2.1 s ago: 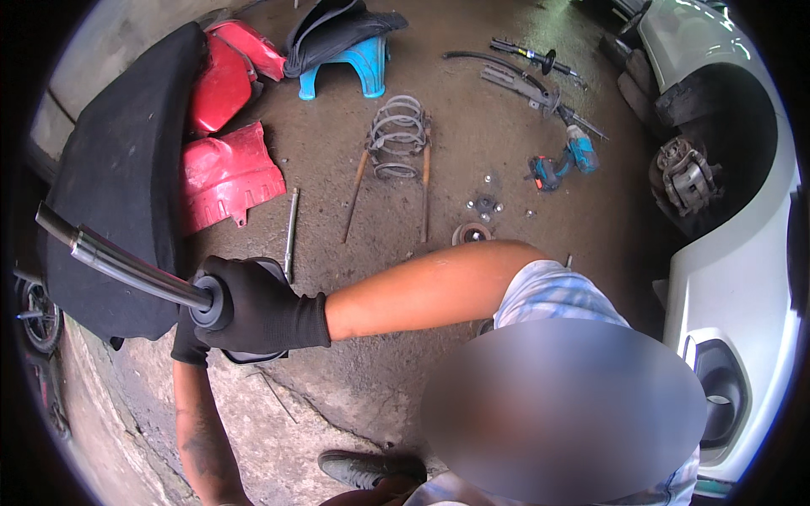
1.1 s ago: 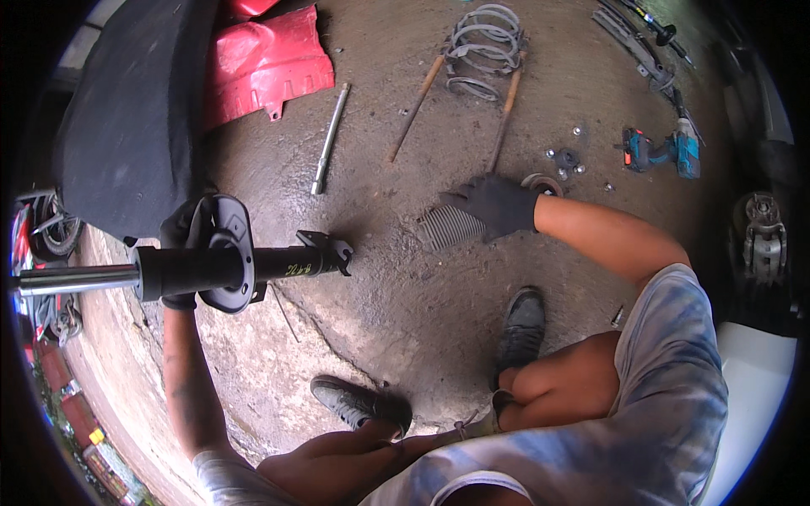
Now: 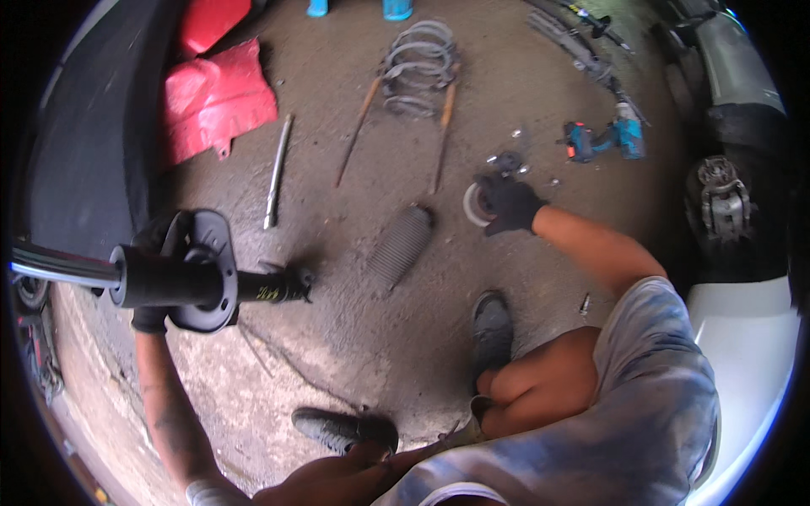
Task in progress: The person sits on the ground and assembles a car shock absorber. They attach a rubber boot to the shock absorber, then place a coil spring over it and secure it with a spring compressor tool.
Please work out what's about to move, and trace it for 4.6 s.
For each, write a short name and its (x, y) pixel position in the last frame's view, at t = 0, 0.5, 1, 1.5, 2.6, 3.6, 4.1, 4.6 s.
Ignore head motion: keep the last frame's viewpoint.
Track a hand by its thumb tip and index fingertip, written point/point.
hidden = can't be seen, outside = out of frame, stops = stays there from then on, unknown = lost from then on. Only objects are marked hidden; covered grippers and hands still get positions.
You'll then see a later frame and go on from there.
black shock absorber strut: (187, 282) (191, 283) (201, 315) (222, 357) (284, 187) (284, 303) (296, 292) (284, 293)
left hand: (178, 237)/(177, 219) (182, 232)/(181, 224) (201, 250)/(202, 244) (222, 297)/(210, 271) (282, 275)/(261, 231) (283, 351)/(271, 343) (276, 346)/(263, 321) (266, 340)/(259, 323)
right hand: (488, 233)/(479, 179) (458, 199)/(460, 167) (390, 237)/(373, 208) (376, 203)/(373, 180) (276, 63)/(286, 72) (493, 274)/(514, 265) (465, 270)/(479, 246) (447, 301)/(446, 296)

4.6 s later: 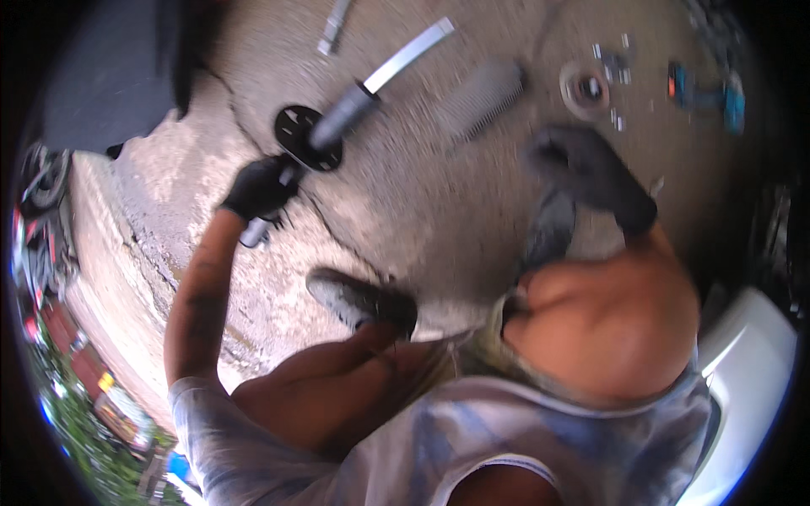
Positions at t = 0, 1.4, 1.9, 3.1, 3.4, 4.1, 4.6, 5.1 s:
black shock absorber strut: (324, 134) (301, 142) stops

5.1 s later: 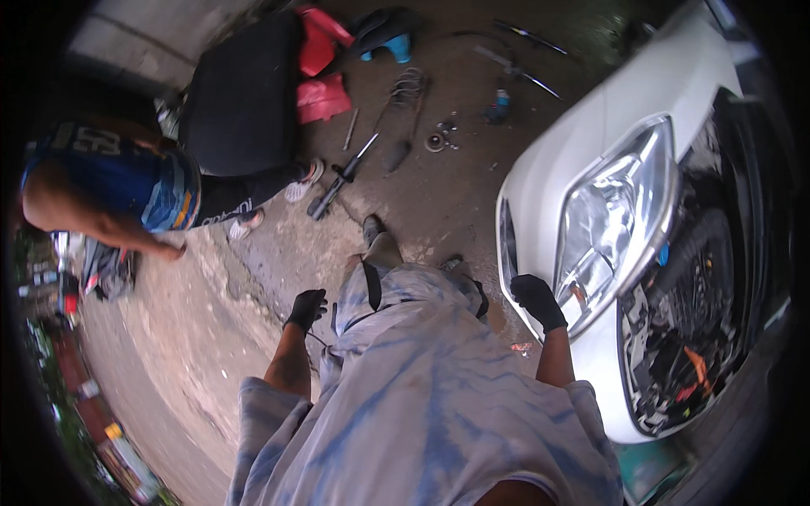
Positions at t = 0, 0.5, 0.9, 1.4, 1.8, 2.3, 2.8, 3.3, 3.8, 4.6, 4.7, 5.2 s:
black shock absorber strut: (346, 172) (346, 172) (346, 172) (346, 172) (346, 172) (346, 172) (346, 172) (345, 175) (345, 182) (342, 190) (345, 187) (349, 181)
left hand: (322, 290)/(325, 294) (325, 301)/(329, 307) (304, 263)/(309, 270) (278, 209)/(283, 216) (288, 215)/(292, 222) (327, 182)/(327, 187) (309, 179)/(312, 183) (282, 172)/(281, 172) (336, 195)/(326, 178) (339, 197)/(341, 187) (341, 194)/(342, 185) (346, 186)/(347, 176)
right hand: (515, 288)/(512, 286) (512, 302)/(508, 306) (505, 257)/(504, 262) (499, 215)/(496, 222) (494, 174)/(495, 182) (419, 134)/(422, 137) (375, 147)/(365, 140) (381, 141)/(378, 138) (385, 148)/(383, 146) (425, 110)/(429, 107) (436, 119)/(439, 116) (376, 130)/(380, 138)

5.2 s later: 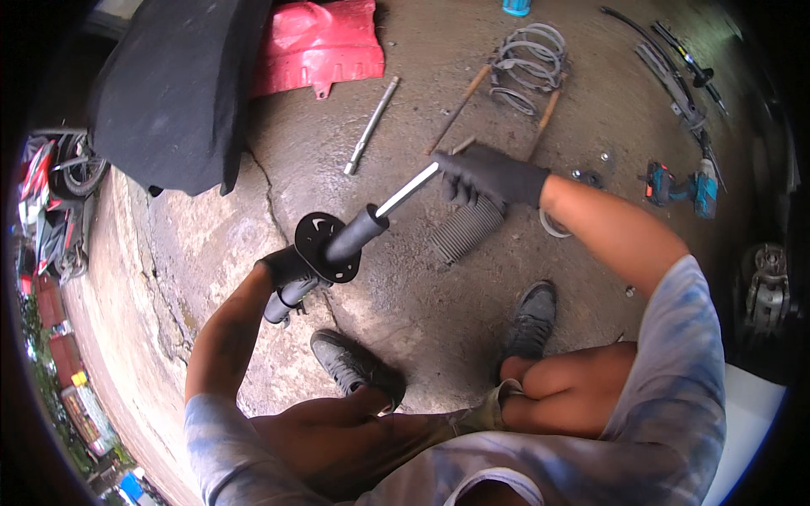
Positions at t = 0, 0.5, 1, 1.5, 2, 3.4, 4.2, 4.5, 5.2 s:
black shock absorber strut: (342, 247) (299, 140) (301, 142) (360, 141) (320, 124) (360, 140) (347, 145) (342, 146) (300, 188)
grey ribbed rubber boot: (467, 229) (467, 229) (467, 229) (457, 93) outside outside (213, 30) (204, 96) (272, 128)
left hand: (329, 278)/(336, 247) (323, 182)/(313, 138) (333, 169)/(322, 142) (373, 166)/(359, 132) (353, 155)/(337, 116) (370, 183)/(359, 129) unknown
right hand: (436, 154)/(441, 178) outside (503, 230)/(474, 200) (518, 87)/(495, 31) outside unknown

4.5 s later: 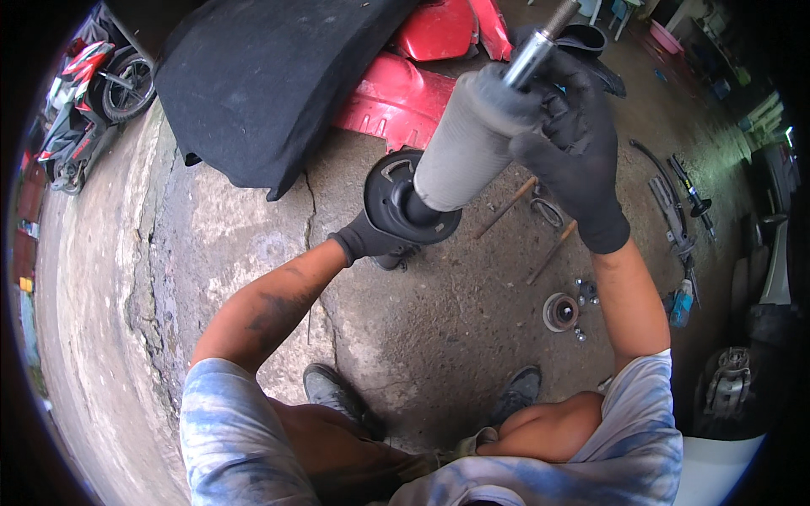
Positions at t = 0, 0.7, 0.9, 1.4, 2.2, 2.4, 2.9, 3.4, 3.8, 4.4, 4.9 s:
black shock absorber strut: (419, 206) (373, 226) (366, 229) (366, 219) (355, 239) (390, 223) (325, 200) (380, 224) (367, 211) (390, 232) (381, 210)
grey ribbed rubber boot: (473, 139) (380, 164) (367, 168) (320, 188) (323, 201) (408, 177) (393, 166) (383, 158) (376, 153) (409, 178) (394, 148)
coil spring with compressor clamps: (547, 202) (547, 202) (547, 202) (547, 202) (547, 202) (547, 202) (547, 202) (547, 202) (547, 202) (560, 186) (559, 186)
left hand: (418, 239)/(432, 202) (394, 225)/(394, 198) (388, 233)/(389, 208) (368, 249)/(367, 220) (399, 229)/(388, 206) (380, 212)/(373, 195) (333, 211)/(327, 190) (369, 204)/(364, 180) (395, 211)/(394, 183) (404, 220)/(409, 190) (402, 213)/(411, 188)
right hand: (521, 133)/(547, 59) (580, 186)/(588, 180) (567, 185)/(584, 177) (575, 171)/(583, 171) (547, 137)/(555, 130) (416, 124)/(412, 121) (279, 165)/(291, 141) (396, 143)/(409, 127) (542, 146)/(552, 133) (564, 163)/(581, 157) (558, 168)/(566, 172)

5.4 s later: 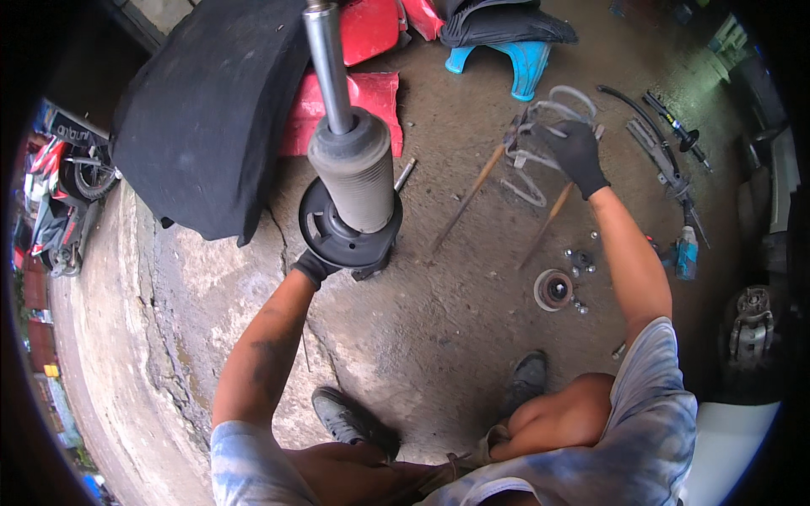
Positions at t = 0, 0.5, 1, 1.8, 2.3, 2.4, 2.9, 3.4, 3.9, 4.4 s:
black shock absorber strut: (352, 235) (374, 214) (383, 200) (386, 201) (391, 203) (393, 204) (394, 215) (387, 219) (369, 234) (381, 225)
grey ribbed rubber boot: (354, 171) (392, 153) (405, 148) (415, 140) (419, 157) (424, 159) (424, 165) (422, 164) (407, 168) (413, 157)
coil spring with compressor clamps: (549, 145) (750, 93) hidden outside (364, 52) (372, 70) (364, 87) (391, 121) (364, 142) (387, 118)
left hand: (351, 234)/(366, 201) (388, 228)/(384, 187) (395, 218)/(388, 178) (394, 226)/(392, 191) (399, 222)/(391, 188) (401, 220)/(391, 187) (404, 227)/(391, 196) (400, 227)/(390, 198) (399, 242)/(376, 193) (424, 223)/(406, 175)

